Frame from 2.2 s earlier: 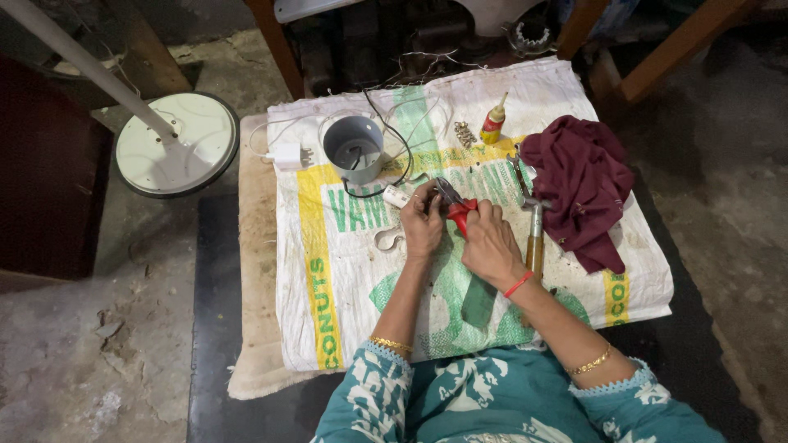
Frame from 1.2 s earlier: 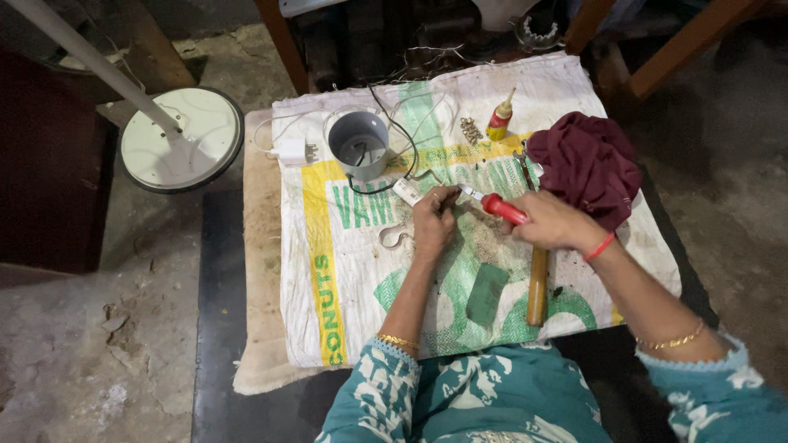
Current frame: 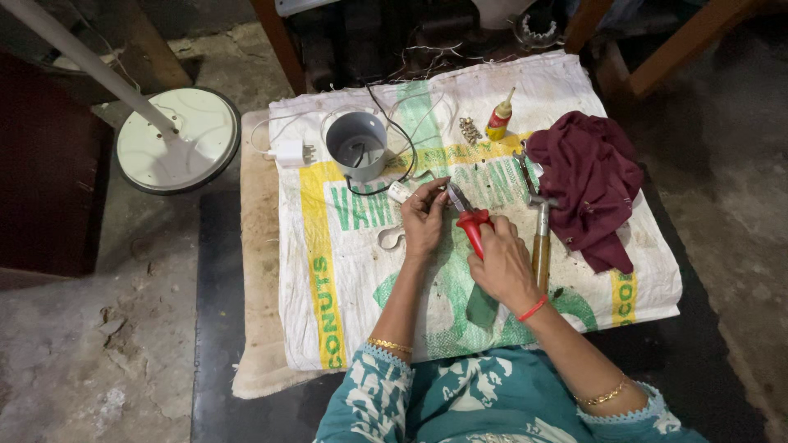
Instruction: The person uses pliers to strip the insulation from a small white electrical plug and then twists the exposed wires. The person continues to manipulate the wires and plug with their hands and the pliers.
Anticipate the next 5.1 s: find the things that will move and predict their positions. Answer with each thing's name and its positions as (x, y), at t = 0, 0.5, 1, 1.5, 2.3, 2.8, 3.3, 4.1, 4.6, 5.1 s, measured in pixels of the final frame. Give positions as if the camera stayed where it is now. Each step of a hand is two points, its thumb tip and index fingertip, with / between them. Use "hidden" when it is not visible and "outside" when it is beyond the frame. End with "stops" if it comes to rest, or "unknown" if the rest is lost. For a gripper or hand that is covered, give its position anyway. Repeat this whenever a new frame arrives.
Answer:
red-handled pliers: (470, 221) (466, 221) (483, 222) (565, 219) (494, 191) stops
left hand: (445, 195)/(447, 180) (445, 194)/(447, 181) (452, 199)/(452, 194) stops
right hand: (474, 254)/(481, 234) (468, 253)/(477, 226) (502, 251)/(501, 236) (589, 249)/(589, 239) (465, 187)/(460, 176) (465, 179)/(466, 182) (463, 186)/(465, 187) (461, 196)/(465, 190) (464, 191)/(463, 185) (465, 190)/(466, 189)

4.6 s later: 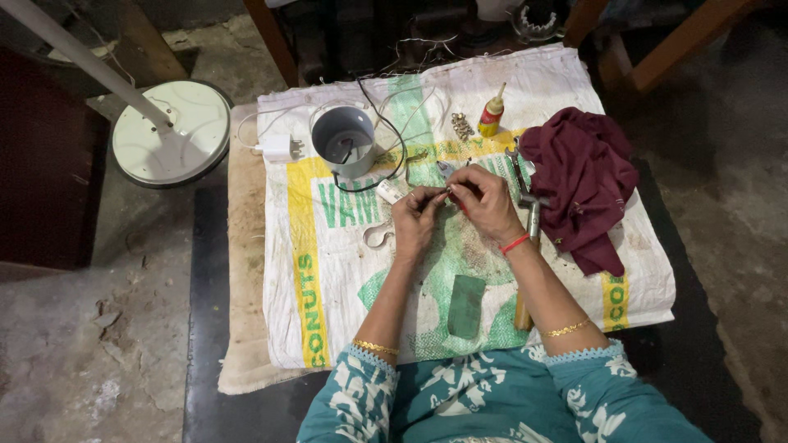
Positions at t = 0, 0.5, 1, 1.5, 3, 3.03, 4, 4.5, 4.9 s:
right hand: (452, 188)/(452, 183) (453, 188)/(454, 187) (451, 187)/(454, 185) (444, 189)/(446, 188) (443, 194)/(449, 188) (442, 194)/(449, 188) (418, 157)/(421, 151) (444, 190)/(450, 187) (443, 193)/(447, 187)

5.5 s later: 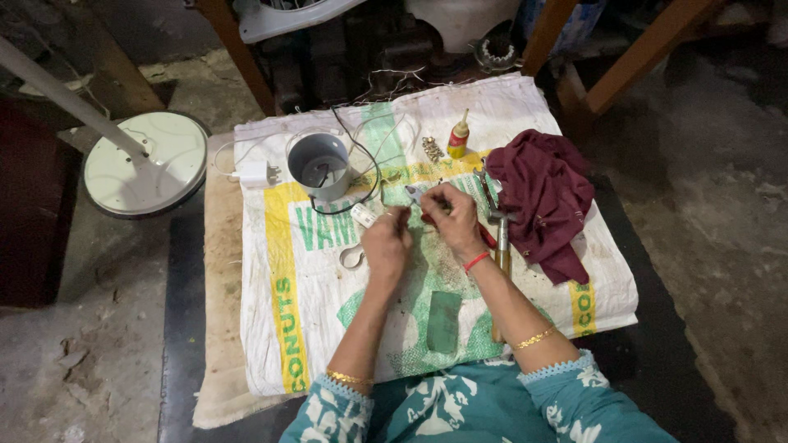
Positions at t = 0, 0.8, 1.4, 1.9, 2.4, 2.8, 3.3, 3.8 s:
red-handled pliers: (442, 214) (442, 214) (433, 217) (434, 243) (422, 244) (421, 242) (433, 234) (428, 233)
right hand: (421, 201)/(423, 201) (429, 196)/(431, 196) (438, 243)/(452, 221) (448, 271)/(447, 256) (439, 277)/(444, 255) (440, 272)/(442, 251) (453, 258)/(445, 252) (457, 260)/(454, 246)

